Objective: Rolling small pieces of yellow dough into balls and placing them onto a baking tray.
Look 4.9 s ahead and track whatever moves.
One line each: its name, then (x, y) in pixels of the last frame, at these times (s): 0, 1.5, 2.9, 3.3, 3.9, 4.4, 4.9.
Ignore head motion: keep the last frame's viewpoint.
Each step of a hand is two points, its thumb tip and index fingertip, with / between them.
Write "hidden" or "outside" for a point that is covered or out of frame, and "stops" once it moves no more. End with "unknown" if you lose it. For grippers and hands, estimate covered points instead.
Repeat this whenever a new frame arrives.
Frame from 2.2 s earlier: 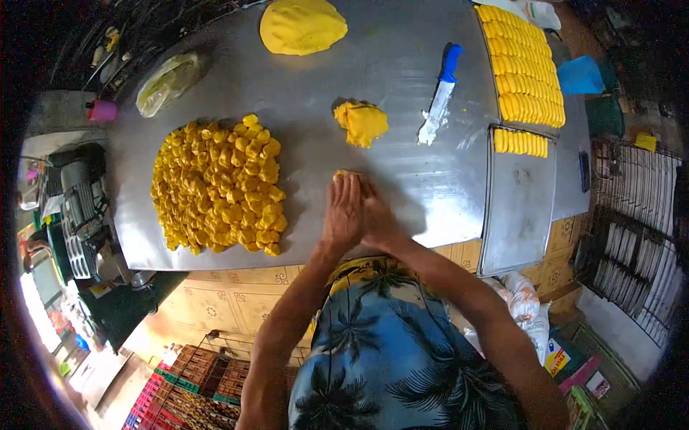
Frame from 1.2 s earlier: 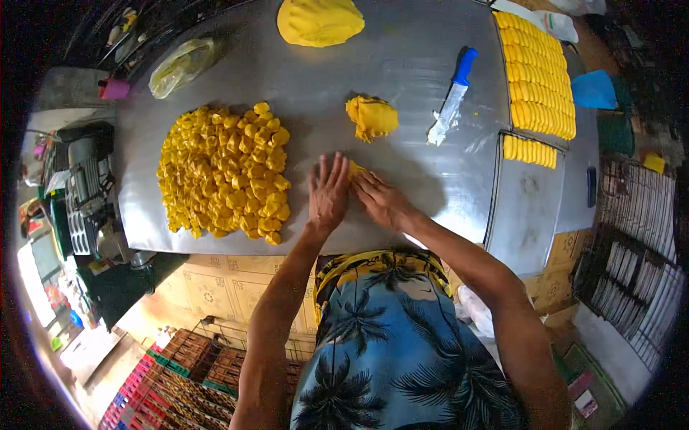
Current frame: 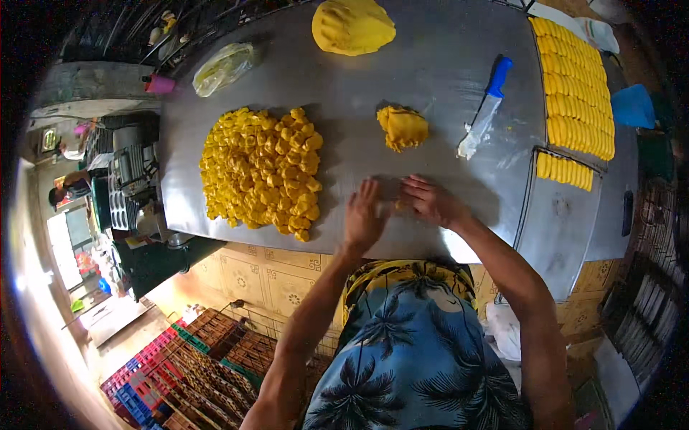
small yellow dough piece: (397, 203) (593, 182) stops
small yellow dough piece: hidden (387, 194) (390, 185) (390, 177) (406, 188) (394, 199) (456, 195)
left hand: (379, 196)/(371, 174) (386, 191)/(385, 188) (380, 190)/(366, 163) (381, 194)/(378, 166) (401, 192)/(393, 167) (397, 211)/(387, 186) (294, 141)/(291, 131)
right hand: (409, 202)/(399, 191) (454, 178)/(465, 149) (414, 171)/(411, 145) (395, 209)/(389, 187) (433, 215)/(430, 197) (407, 198)/(397, 186) (459, 206)/(463, 195)

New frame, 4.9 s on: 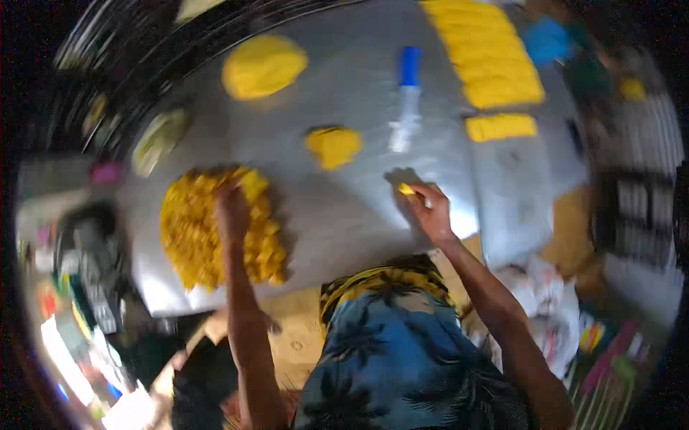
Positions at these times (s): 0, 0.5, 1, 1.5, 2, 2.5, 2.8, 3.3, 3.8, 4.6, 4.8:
small yellow dough piece: (406, 189) (536, 131) (536, 126) (536, 126) (536, 126) (536, 126) (536, 126) (536, 126) (536, 126) (536, 126) hidden
small yellow dough piece: hidden (339, 235) (338, 225) (344, 203) (343, 206) (341, 206) (337, 200) (360, 207) (399, 190) (456, 164) (527, 144)
left hand: (242, 191)/(236, 183) (337, 238)/(334, 227) (334, 226)/(330, 219) (344, 205)/(343, 201) (347, 225)/(332, 202) (339, 219)/(318, 199) (335, 217)/(318, 196) (356, 206)/(343, 183) (361, 218)/(343, 198) (248, 189)/(239, 179) (285, 214)/(279, 204)
right hand: (413, 198)/(413, 186) (533, 129)/(535, 127) (440, 157)/(442, 134) (358, 234)/(353, 203) (371, 231)/(365, 205) (353, 189)/(341, 169) (358, 226)/(348, 213) (385, 231)/(374, 219) (361, 206)/(349, 197) (458, 175)/(460, 165) (528, 140)/(531, 137)

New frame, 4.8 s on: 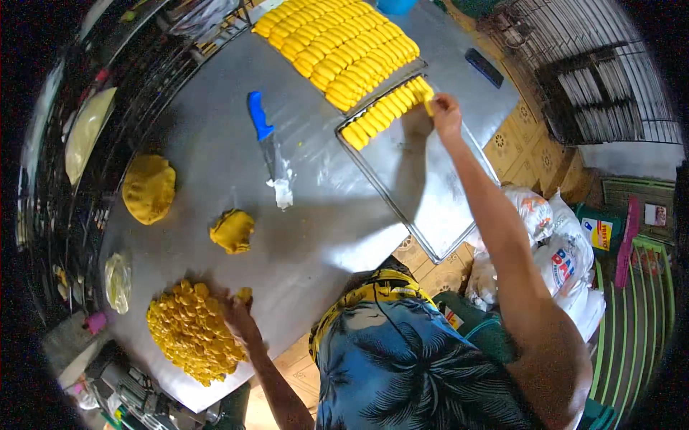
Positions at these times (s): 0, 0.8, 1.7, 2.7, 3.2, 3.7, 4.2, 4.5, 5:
small yellow dough piece: (430, 106) (429, 84) (431, 83) (431, 83) (431, 83) (431, 83) (431, 83) (431, 83) hidden
small yellow dough piece: (244, 293) (286, 286) hidden (267, 273) (286, 266) (289, 259) (293, 252) (373, 122) hidden
left hand: (237, 299)/(229, 292) (285, 286)/(281, 281) (281, 275)/(268, 263) (268, 280)/(244, 272) (278, 267)/(256, 256) (293, 275)/(271, 265) (293, 294)/(269, 282) (291, 293)/(265, 279) (289, 290)/(261, 281)
right hand: (429, 102)/(431, 96) (428, 79)/(428, 71) (292, 295)/(273, 276) (284, 273)/(268, 260) (313, 282)/(296, 276) (285, 274)/(268, 271) (305, 254)/(298, 248) (364, 131)/(366, 124) (336, 205)/(329, 194)

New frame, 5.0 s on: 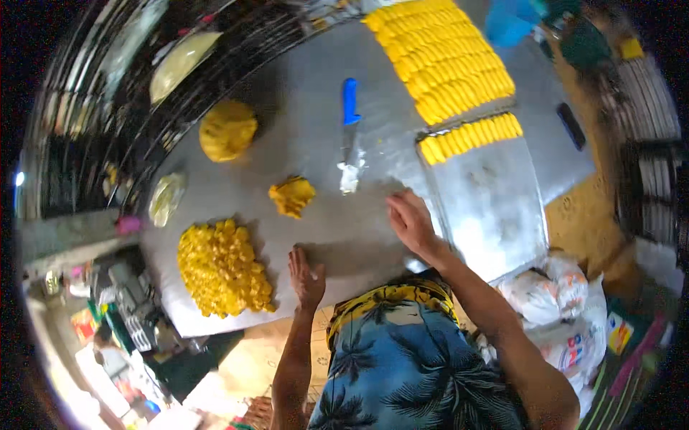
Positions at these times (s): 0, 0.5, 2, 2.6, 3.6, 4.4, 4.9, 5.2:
blue-handled knife: (350, 135) (350, 135) (350, 135) (353, 135) (420, 196) (422, 199) (397, 202) (351, 197)
left hand: (321, 266)/(300, 247) (320, 259)/(296, 240) (286, 247)/(275, 226) (331, 259)/(311, 239) (327, 259)/(313, 235) (317, 260)/(311, 240) stops
right hand: (393, 207)/(391, 195) (326, 225)/(320, 213) (330, 254)/(324, 237) (358, 118)/(343, 105) (428, 237)/(434, 219) (424, 228)/(434, 213) (398, 234)/(403, 218) (378, 221)/(382, 203)

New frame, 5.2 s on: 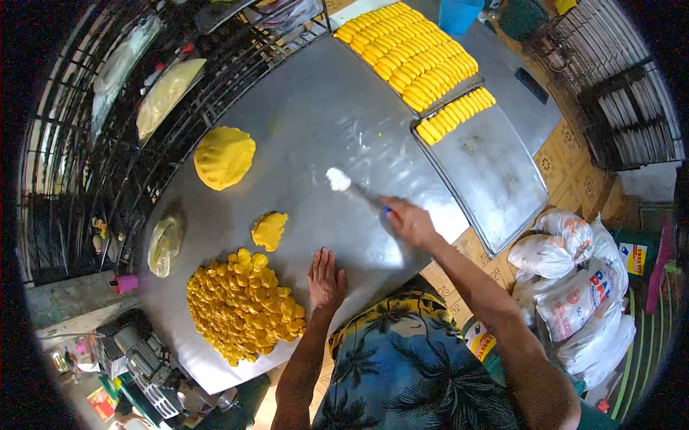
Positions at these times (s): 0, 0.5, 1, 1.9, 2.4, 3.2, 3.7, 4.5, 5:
blue-handled knife: (364, 195) (391, 158) (402, 185) (306, 175) (293, 166) stops
partly filled metal baking tray: (484, 164) (484, 164) (484, 164) (484, 164) (481, 173) (460, 200) (450, 203) (450, 195) (450, 195)
small yellow dough piece: hidden hidden hidden hidden hidden hidden hidden (338, 301) (327, 261)
left hand: (341, 271)/(331, 252) (342, 272)/(332, 253) (344, 276)/(334, 257) (351, 277)/(341, 259) (367, 213)/(367, 197) (355, 259)/(355, 248) (253, 253)/(243, 246) (337, 304)/(333, 297) (330, 263)/(327, 253)
right hand: (395, 210)/(394, 194) (413, 183)/(411, 169) (424, 210)/(421, 195) (313, 159)/(309, 150) (523, 210)/(538, 201) (490, 266)/(495, 259) (417, 268)/(423, 243) (310, 226)/(295, 206) (347, 287)/(331, 264)

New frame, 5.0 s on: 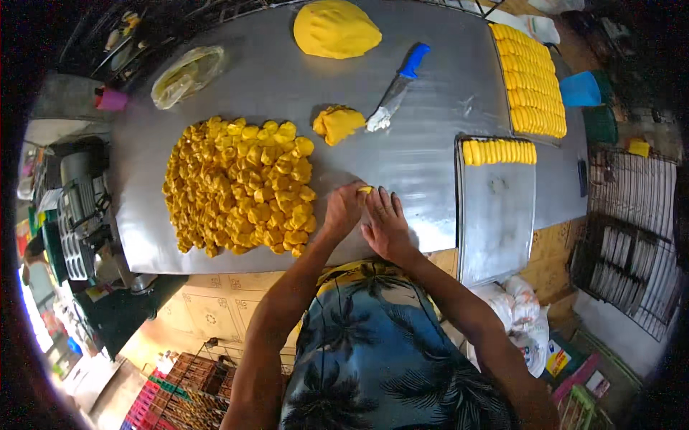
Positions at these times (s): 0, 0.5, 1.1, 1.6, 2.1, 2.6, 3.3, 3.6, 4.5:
small yellow dough piece: (365, 190) (356, 190) (358, 189) (365, 187) (372, 196) (407, 189) (454, 180) (473, 166) hidden
small yellow dough piece: hidden hidden hidden hidden hidden hidden hidden (334, 204) (359, 189)
left hand: (367, 194)/(366, 183) (356, 209)/(347, 184) (347, 197)/(333, 170) (355, 209)/(359, 180) (363, 194)/(353, 171) (366, 206)/(357, 179) (291, 161)/(290, 152) (326, 202)/(326, 192) (357, 193)/(353, 186)
right hand: (368, 226)/(369, 196) (369, 217)/(371, 187) (351, 165)/(347, 143) (370, 220)/(365, 201) (392, 223)/(387, 208) (373, 198)/(365, 182) (455, 189)/(460, 181) (476, 169)/(479, 164) (361, 227)/(363, 198)

